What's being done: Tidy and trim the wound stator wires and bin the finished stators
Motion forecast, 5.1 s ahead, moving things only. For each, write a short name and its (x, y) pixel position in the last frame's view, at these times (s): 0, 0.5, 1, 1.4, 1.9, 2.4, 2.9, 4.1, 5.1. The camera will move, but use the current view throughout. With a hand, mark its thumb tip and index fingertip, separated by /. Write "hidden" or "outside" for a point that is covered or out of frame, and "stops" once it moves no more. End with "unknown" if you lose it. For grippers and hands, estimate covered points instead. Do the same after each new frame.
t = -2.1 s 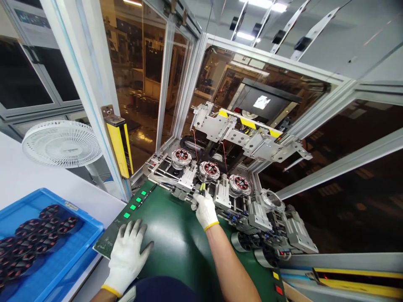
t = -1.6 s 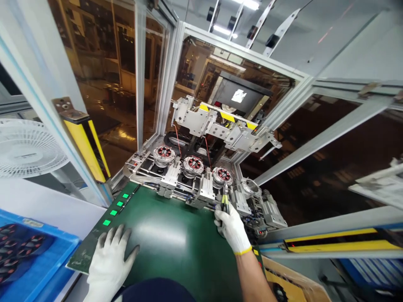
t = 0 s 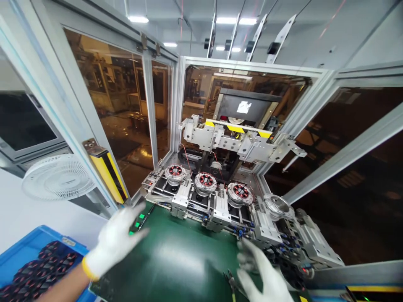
copper-wound stator: (176, 172) (176, 168) (174, 170) (164, 193) (152, 244) stops
copper-wound stator: (205, 181) (205, 181) (205, 181) (205, 181) (205, 181) (207, 178) (209, 177) (175, 251) (175, 251)
copper-wound stator: (240, 192) (240, 192) (240, 192) (240, 192) hidden hidden hidden (244, 192) (234, 247)
left hand: (145, 228)/(145, 206) (169, 186)/(174, 172) (171, 177)/(178, 153) (163, 203)/(160, 196) (163, 234)/(166, 219) (200, 197)/(205, 180) (205, 184)/(214, 164) (236, 207)/(241, 191) (237, 264)/(242, 250)

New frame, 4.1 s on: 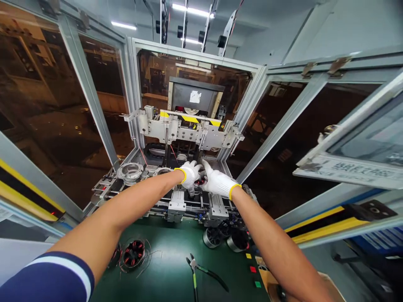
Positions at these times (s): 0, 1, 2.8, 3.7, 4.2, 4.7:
copper-wound stator: (202, 177) (187, 230) (154, 262) stops
unwound steel stator core: (213, 237) (213, 237) (112, 233) (130, 164) (129, 170) (129, 168)
left hand: (193, 193)/(198, 177) (181, 247)/(187, 232) outside/(57, 258) (92, 291)/(88, 275) (93, 290)/(88, 274) (97, 290)/(93, 275)
right hand: (204, 187)/(205, 161) (214, 266)/(216, 222) (111, 241)/(110, 223) (124, 167)/(130, 163) (124, 184)/(131, 168) (205, 240)/(208, 233)

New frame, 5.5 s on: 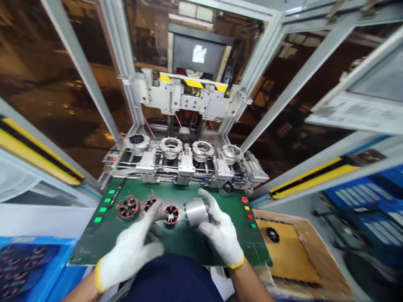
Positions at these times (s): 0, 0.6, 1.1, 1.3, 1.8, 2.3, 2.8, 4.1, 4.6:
unwound steel stator core: (196, 212) (156, 214) (166, 153) (175, 136) (174, 140) (173, 141) (172, 145) stops
unwound steel stator core: (226, 189) (226, 189) (226, 189) (226, 189) (226, 189) (226, 189) hidden (171, 214) (161, 209)
left hand: (155, 244)/(157, 212) (149, 225)/(150, 206) (126, 231)/(112, 213) (117, 235)/(113, 227) (118, 234)/(115, 228) (118, 234)/(115, 228) (119, 233)/(116, 228) (170, 226)/(167, 198) (155, 220)/(153, 200)
right hand: (202, 225)/(198, 203) (157, 213)/(152, 194) (166, 156)/(162, 149) (173, 140)/(173, 138) (171, 143)/(170, 139) (168, 144)/(170, 139) (165, 156)/(171, 142) (173, 238)/(169, 214) (167, 215)/(161, 195)

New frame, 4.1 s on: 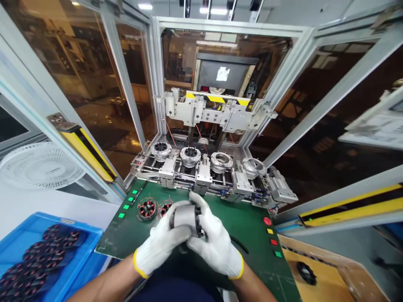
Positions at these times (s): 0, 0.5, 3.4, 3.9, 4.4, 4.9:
unwound steel stator core: (186, 220) (177, 214) (222, 158) (222, 158) (222, 158) hidden
left hand: (187, 231)/(184, 203) (172, 223)/(171, 204) (138, 249)/(138, 238) unknown
right hand: (189, 242)/(186, 219) (184, 219)/(180, 200) (269, 242)/(280, 251) (272, 252)/(284, 254) unknown

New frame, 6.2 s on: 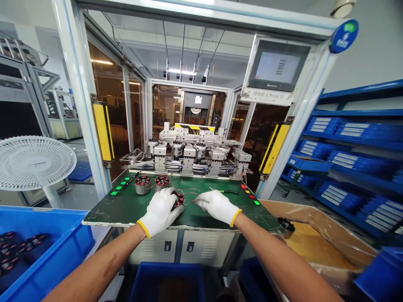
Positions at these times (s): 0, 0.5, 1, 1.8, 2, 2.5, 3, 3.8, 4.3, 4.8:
left hand: (182, 206)/(176, 204) (182, 199)/(184, 198) (182, 199)/(182, 199) (185, 199)/(186, 199) (183, 204)/(185, 197) (183, 208)/(178, 198) (177, 198)/(181, 195) (180, 200)/(172, 198) (153, 194)/(149, 199) (176, 211)/(190, 196)
right hand: (197, 203)/(195, 205) (198, 196)/(197, 198) (187, 195)/(191, 199) (197, 192)/(196, 196) (203, 184)/(201, 187) (186, 202)/(186, 197) (205, 197)/(201, 190) (200, 206)/(198, 206) (197, 205)/(197, 205) (175, 234)/(168, 226)

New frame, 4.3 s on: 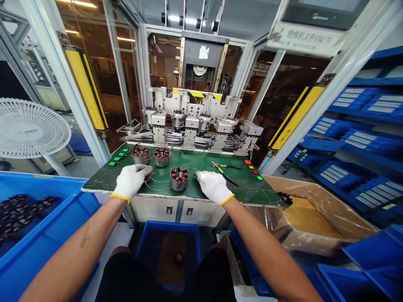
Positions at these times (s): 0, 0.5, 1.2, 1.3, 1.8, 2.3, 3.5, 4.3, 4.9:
left hand: (152, 165)/(149, 169) (176, 182)/(192, 168) (187, 186)/(194, 175) (187, 186)/(193, 175) (188, 180)/(188, 175) (189, 181)/(191, 176) (191, 163)/(196, 162) (183, 186)/(189, 180) (188, 178)/(188, 178)
right hand: (199, 178)/(198, 177) (174, 203)/(168, 195) (200, 172)/(195, 173) (197, 182)/(195, 187) (177, 203)/(174, 208) (201, 186)/(199, 185) (192, 193)/(191, 192) (181, 192)/(185, 195) (181, 198)/(180, 196)

